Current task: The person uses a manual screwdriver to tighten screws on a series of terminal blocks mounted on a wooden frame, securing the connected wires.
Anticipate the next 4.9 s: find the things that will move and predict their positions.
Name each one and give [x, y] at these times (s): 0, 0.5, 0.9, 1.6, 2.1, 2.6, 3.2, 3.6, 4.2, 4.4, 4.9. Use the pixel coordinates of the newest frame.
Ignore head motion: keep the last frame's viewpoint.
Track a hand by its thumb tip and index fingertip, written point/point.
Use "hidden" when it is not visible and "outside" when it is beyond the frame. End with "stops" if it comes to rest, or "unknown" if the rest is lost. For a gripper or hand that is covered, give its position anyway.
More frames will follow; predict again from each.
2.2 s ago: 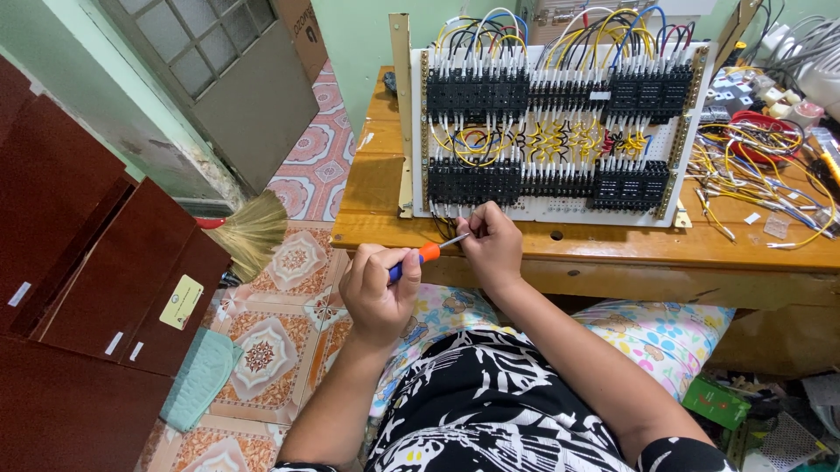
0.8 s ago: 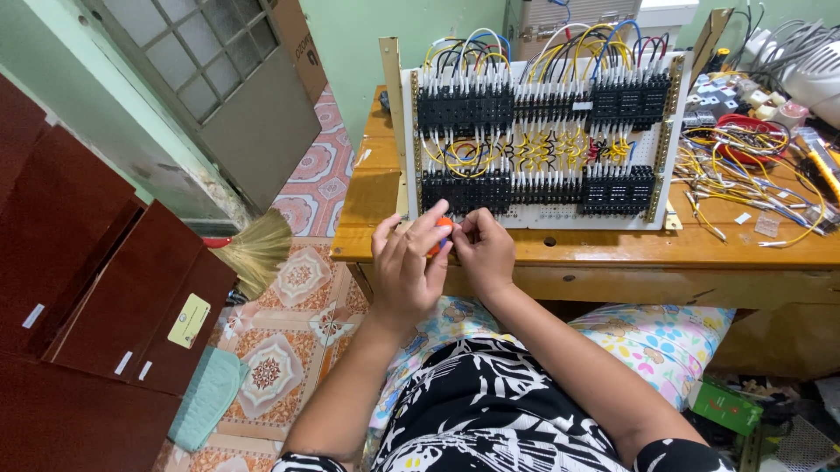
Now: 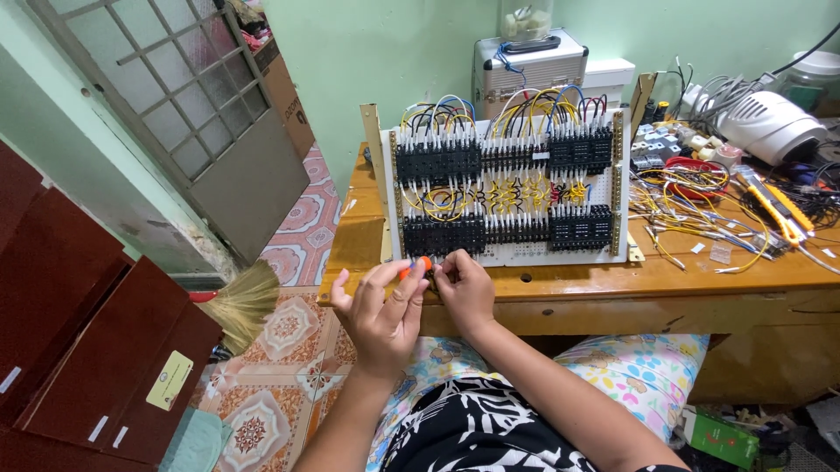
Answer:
right hand: [436, 270]/[446, 274] [436, 271]/[445, 273] [433, 275]/[441, 271] [435, 276]/[440, 270] [434, 275]/[439, 270] [433, 279]/[438, 272] [434, 278]/[438, 270] [432, 280]/[434, 272] [437, 278]/[438, 268] [441, 280]/[450, 281] [450, 287]/[458, 286]

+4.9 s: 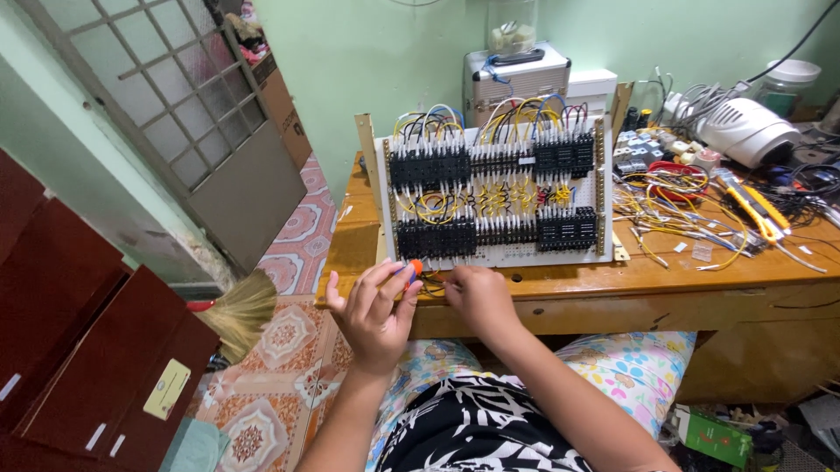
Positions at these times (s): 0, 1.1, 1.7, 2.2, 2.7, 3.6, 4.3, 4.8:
orange and blue screwdriver: [413, 270] [428, 275] [430, 271] [436, 275] [437, 272] [432, 271] [437, 271] [441, 271]
left hand: [420, 283]/[413, 269] [438, 293]/[426, 274] [436, 288]/[427, 264] [441, 290]/[441, 263] [445, 282]/[436, 243] [445, 273]/[427, 259] [445, 275]/[433, 246] [457, 285]/[445, 253]
right hand: [445, 288]/[453, 287] [456, 270]/[463, 254] [448, 275]/[450, 265] [448, 276]/[448, 265] [450, 276]/[450, 267] [451, 276]/[458, 272] stops

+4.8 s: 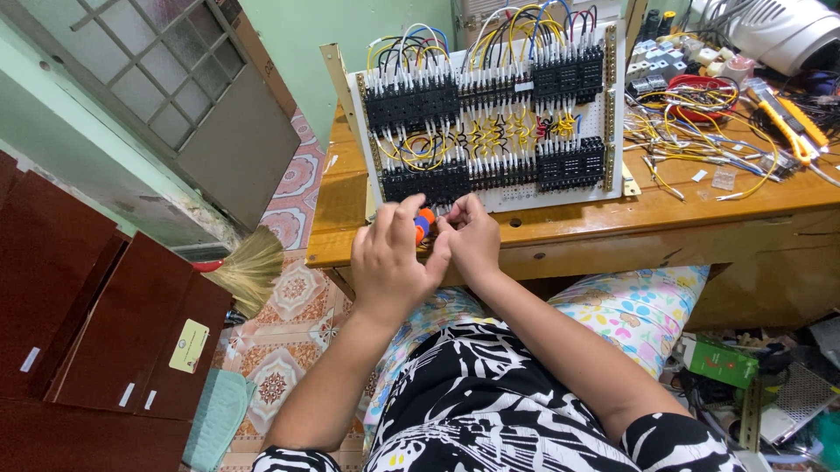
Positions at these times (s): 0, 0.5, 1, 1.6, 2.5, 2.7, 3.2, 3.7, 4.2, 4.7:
left hand: [442, 236]/[426, 202] [433, 226]/[419, 200] [430, 231]/[421, 203] [426, 231]/[424, 210] [434, 236]/[421, 207] [424, 233]/[418, 204] [433, 226]/[427, 194] [431, 230]/[429, 198] [424, 232]/[414, 202] [441, 234]/[424, 204]

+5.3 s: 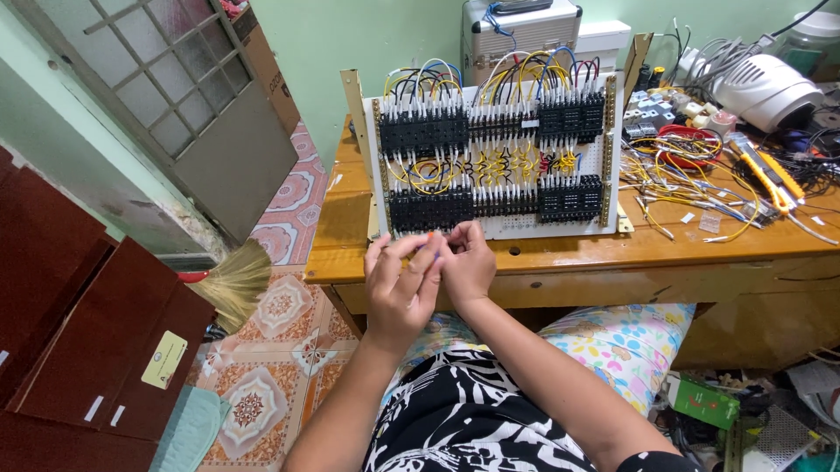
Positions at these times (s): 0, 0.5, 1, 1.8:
orange and blue screwdriver: [432, 241] [437, 242] [433, 243] [376, 260]
left hand: [441, 261]/[440, 237] [444, 265]/[449, 247] [441, 261]/[440, 242] [349, 274]/[338, 263]

